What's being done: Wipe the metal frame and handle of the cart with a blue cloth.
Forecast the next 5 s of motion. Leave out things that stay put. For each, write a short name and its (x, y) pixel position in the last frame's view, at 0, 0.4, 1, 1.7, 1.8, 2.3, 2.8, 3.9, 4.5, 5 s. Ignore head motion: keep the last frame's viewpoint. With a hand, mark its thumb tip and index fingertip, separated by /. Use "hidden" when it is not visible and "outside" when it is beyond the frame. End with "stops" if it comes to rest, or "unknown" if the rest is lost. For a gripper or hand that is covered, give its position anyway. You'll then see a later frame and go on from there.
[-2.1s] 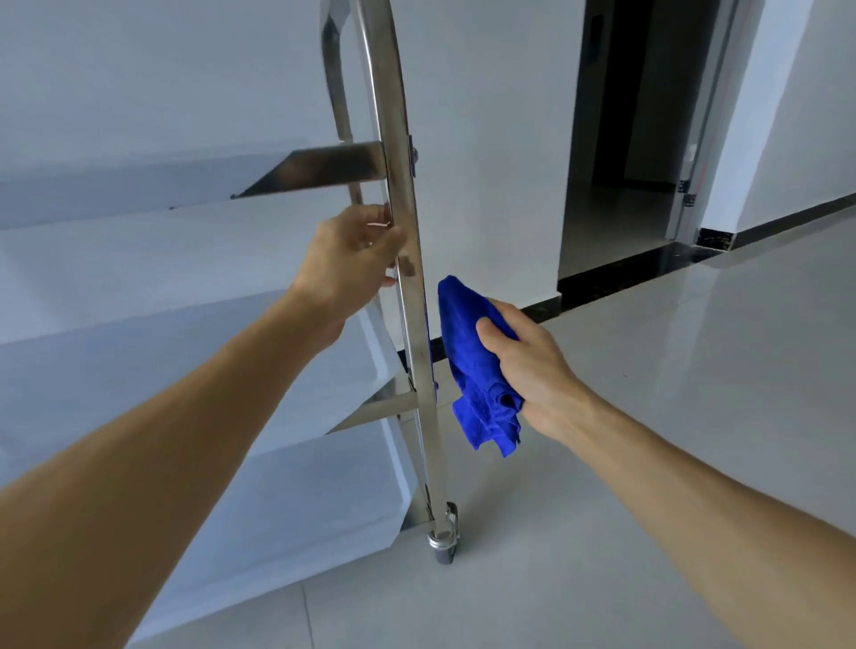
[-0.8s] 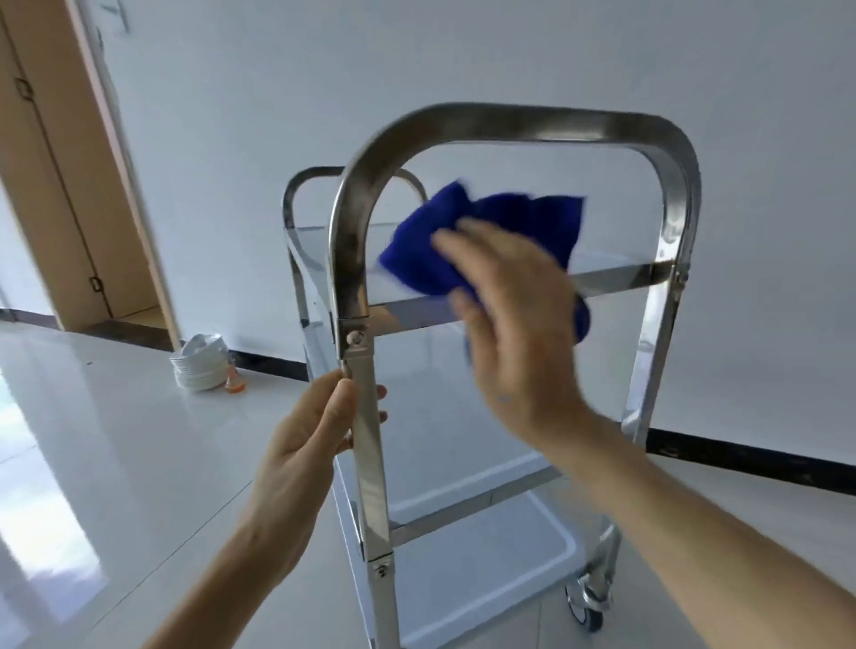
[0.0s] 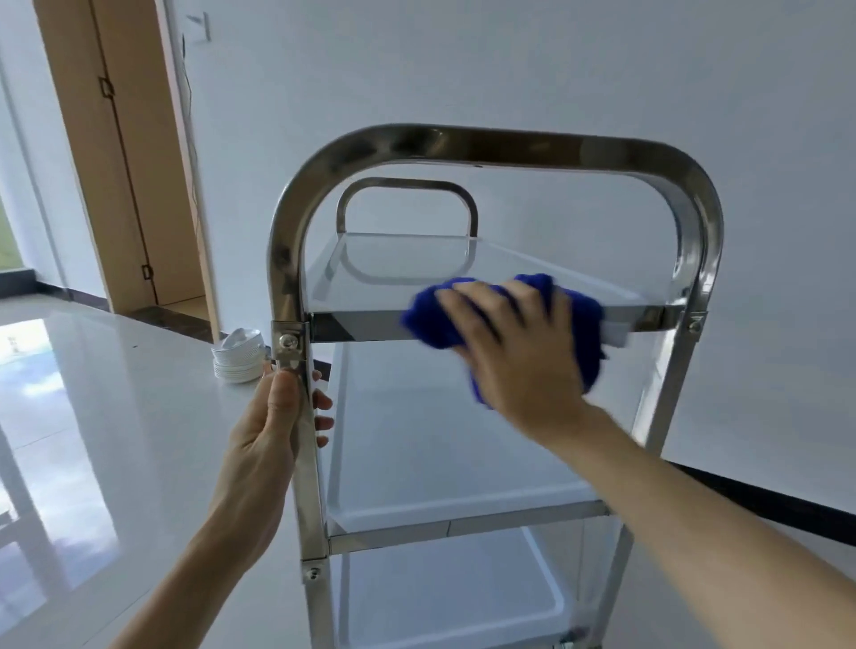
blue cloth: (508, 314) (519, 315) (532, 390) (399, 511) (420, 509) (477, 499) (535, 487) (375, 594) (447, 612) (387, 607)
three-tier metal cart: (448, 415) (447, 411) (423, 428) (414, 438) (416, 440) (419, 437) (413, 437) (423, 499) (399, 520) (402, 512)
left hand: (286, 380)/(329, 379) (279, 379)/(323, 380) (286, 426)/(323, 414) (274, 421)/(315, 456) (276, 422)/(313, 465) (300, 414)/(335, 441) (284, 414)/(328, 446) (339, 575)/(324, 576) (323, 563)/(309, 564) (318, 554)/(304, 554)
right hand: (460, 325)/(456, 282) (520, 324)/(484, 289) (524, 412)/(504, 376) (354, 536)/(331, 496) (394, 529)/(363, 500) (433, 523)/(422, 488) (526, 505)/(511, 469) (373, 605)/(368, 567) (434, 641)/(421, 596) (346, 642)/(334, 594)

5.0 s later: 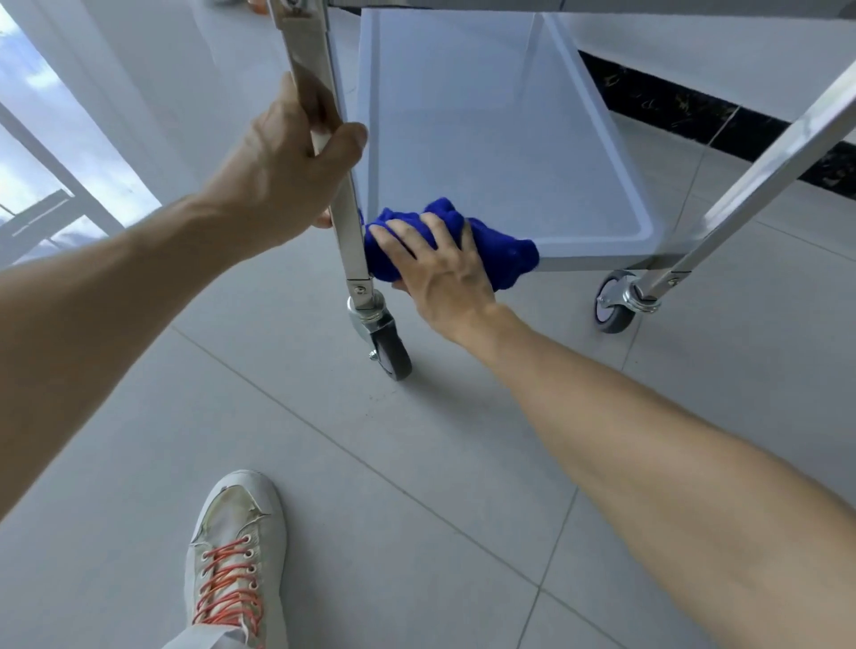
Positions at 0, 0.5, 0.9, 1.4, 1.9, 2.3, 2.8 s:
blue cloth: (452, 244) (594, 240) (596, 253) outside hidden hidden hidden
three-tier metal cart: (502, 80) (503, 53) outside outside outside hidden hidden
left hand: (353, 121)/(329, 125) (349, 113)/(326, 108) (342, 126)/(269, 146) outside outside unknown
right hand: (399, 273)/(381, 221) (600, 272)/(568, 218) (609, 243)/(582, 198) outside unknown

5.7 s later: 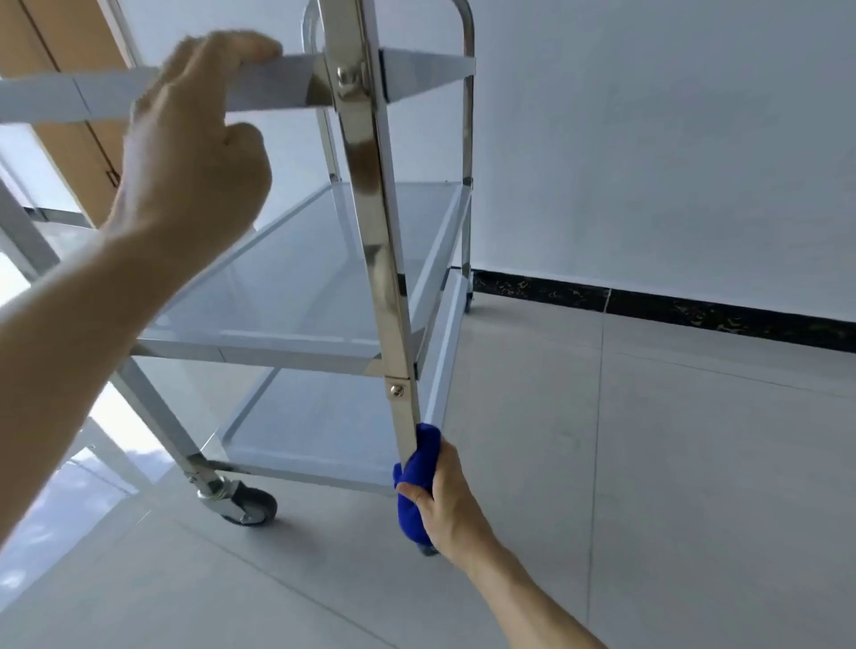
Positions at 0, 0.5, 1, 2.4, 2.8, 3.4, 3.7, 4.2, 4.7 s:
blue cloth: hidden (437, 354) (434, 320) (407, 364) (459, 376) (568, 240) outside (397, 101) (607, 87)
three-tier metal cart: hidden (281, 261) (282, 267) (378, 255) (482, 247) (591, 225) (615, 228) (622, 215) (607, 216)

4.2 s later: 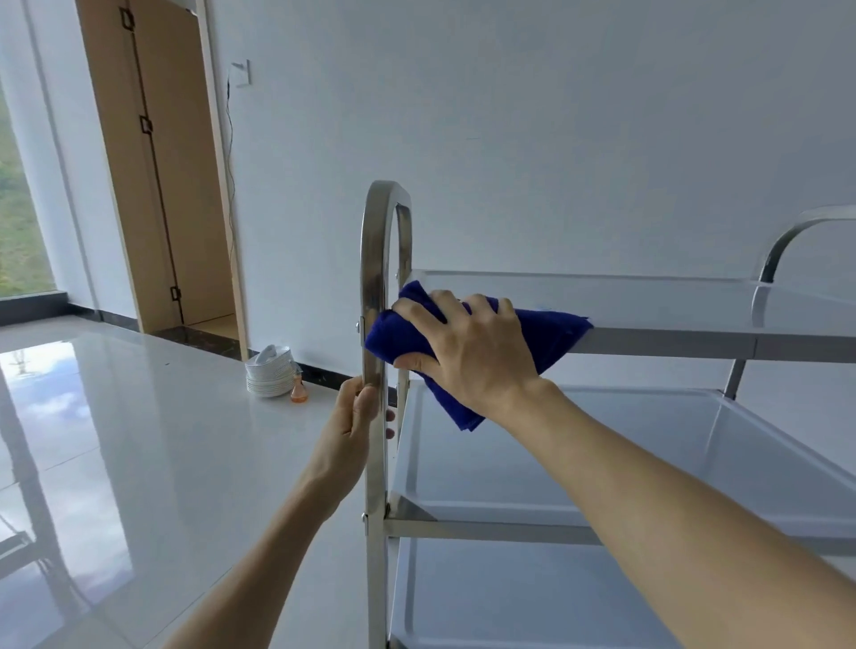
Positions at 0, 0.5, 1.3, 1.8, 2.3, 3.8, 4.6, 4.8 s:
blue cloth: (468, 345) (600, 351) (678, 351) (625, 351) outside outside outside outside
three-tier metal cart: (615, 448) (606, 450) (635, 438) (635, 438) (631, 438) (698, 451) (691, 474) (689, 470)
left hand: (372, 385)/(389, 388) (375, 386)/(393, 393) (368, 367)/(366, 361) (494, 291)/(484, 299) (478, 291)/(472, 297) (702, 350)/(683, 329) (699, 343)/(689, 323) (703, 343)/(693, 323)
right hand: (398, 357)/(408, 305) (533, 351)/(551, 312) (607, 345)/(626, 311) (559, 352)/(576, 313) (806, 369)/(829, 327) outside outside outside

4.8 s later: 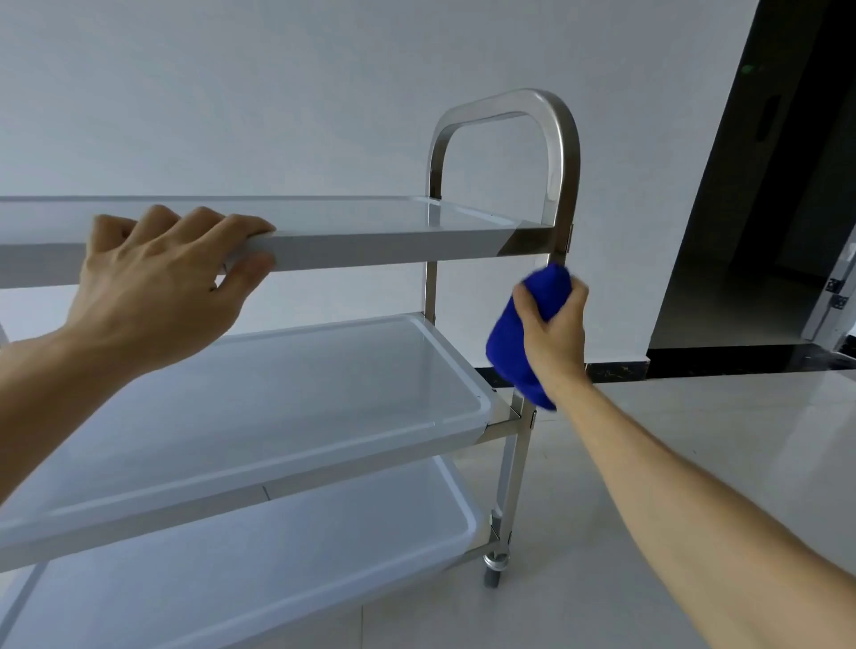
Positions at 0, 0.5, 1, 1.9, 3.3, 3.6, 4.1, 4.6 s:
blue cloth: (527, 335) (513, 402) (515, 425) (488, 521) (432, 513) (410, 529) (402, 537) (414, 535)
three-tier metal cart: (254, 401) (254, 415) (321, 436) (288, 413) (268, 378) stops
left hand: (263, 243)/(270, 222) (271, 250)/(266, 225) (361, 381)/(383, 344) (421, 441)/(433, 422) (275, 565)/(295, 547) (246, 596)/(257, 547) (253, 610)/(268, 557) (252, 611)/(268, 560)
right hand: (517, 291)/(550, 275) (500, 373)/(532, 349) (510, 397)/(518, 378) (477, 485)/(504, 477) (432, 502)/(416, 474) (406, 561)/(394, 511) (379, 587)/(367, 524) (400, 579)/(391, 512)

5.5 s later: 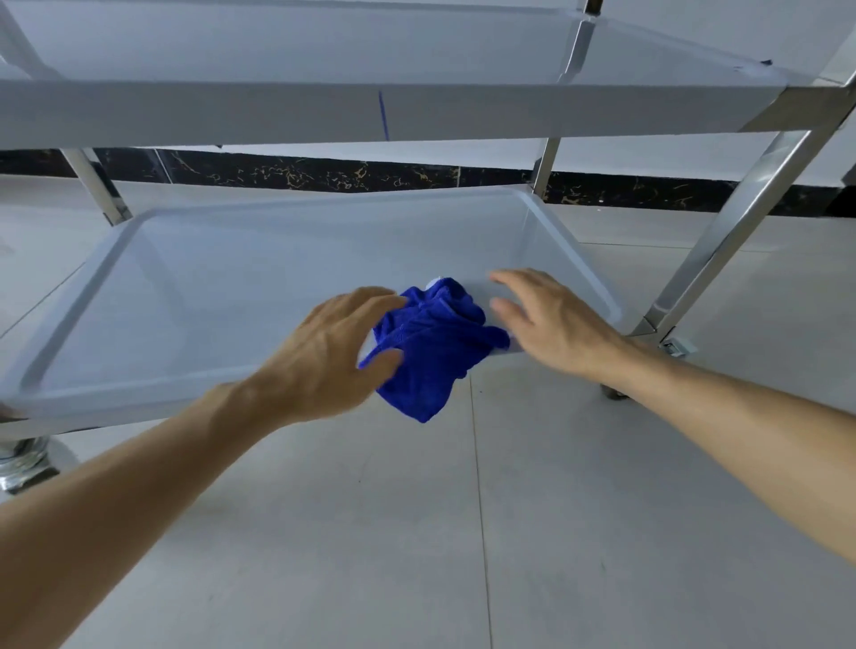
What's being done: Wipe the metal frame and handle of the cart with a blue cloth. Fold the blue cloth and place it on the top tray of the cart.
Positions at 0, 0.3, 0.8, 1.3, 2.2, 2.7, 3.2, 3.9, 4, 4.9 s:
blue cloth: (431, 345) (429, 325) (180, 367) (310, 346) outside outside outside (72, 411) (90, 393) hidden
left hand: (397, 351)/(406, 297) (464, 373)/(486, 302) (223, 443)/(233, 335) (321, 409)/(356, 322) outside outside (34, 363)/outside (112, 380)/(57, 363) (137, 361)/(81, 341) unknown
right hand: (493, 299)/(490, 271) (509, 326)/(496, 304) (514, 331)/(504, 315) (383, 336)/(381, 317) (387, 335)/(384, 317) (388, 333)/(387, 319) (391, 324)/(388, 307) (387, 323)/(383, 294) (385, 328)/(376, 300) unknown

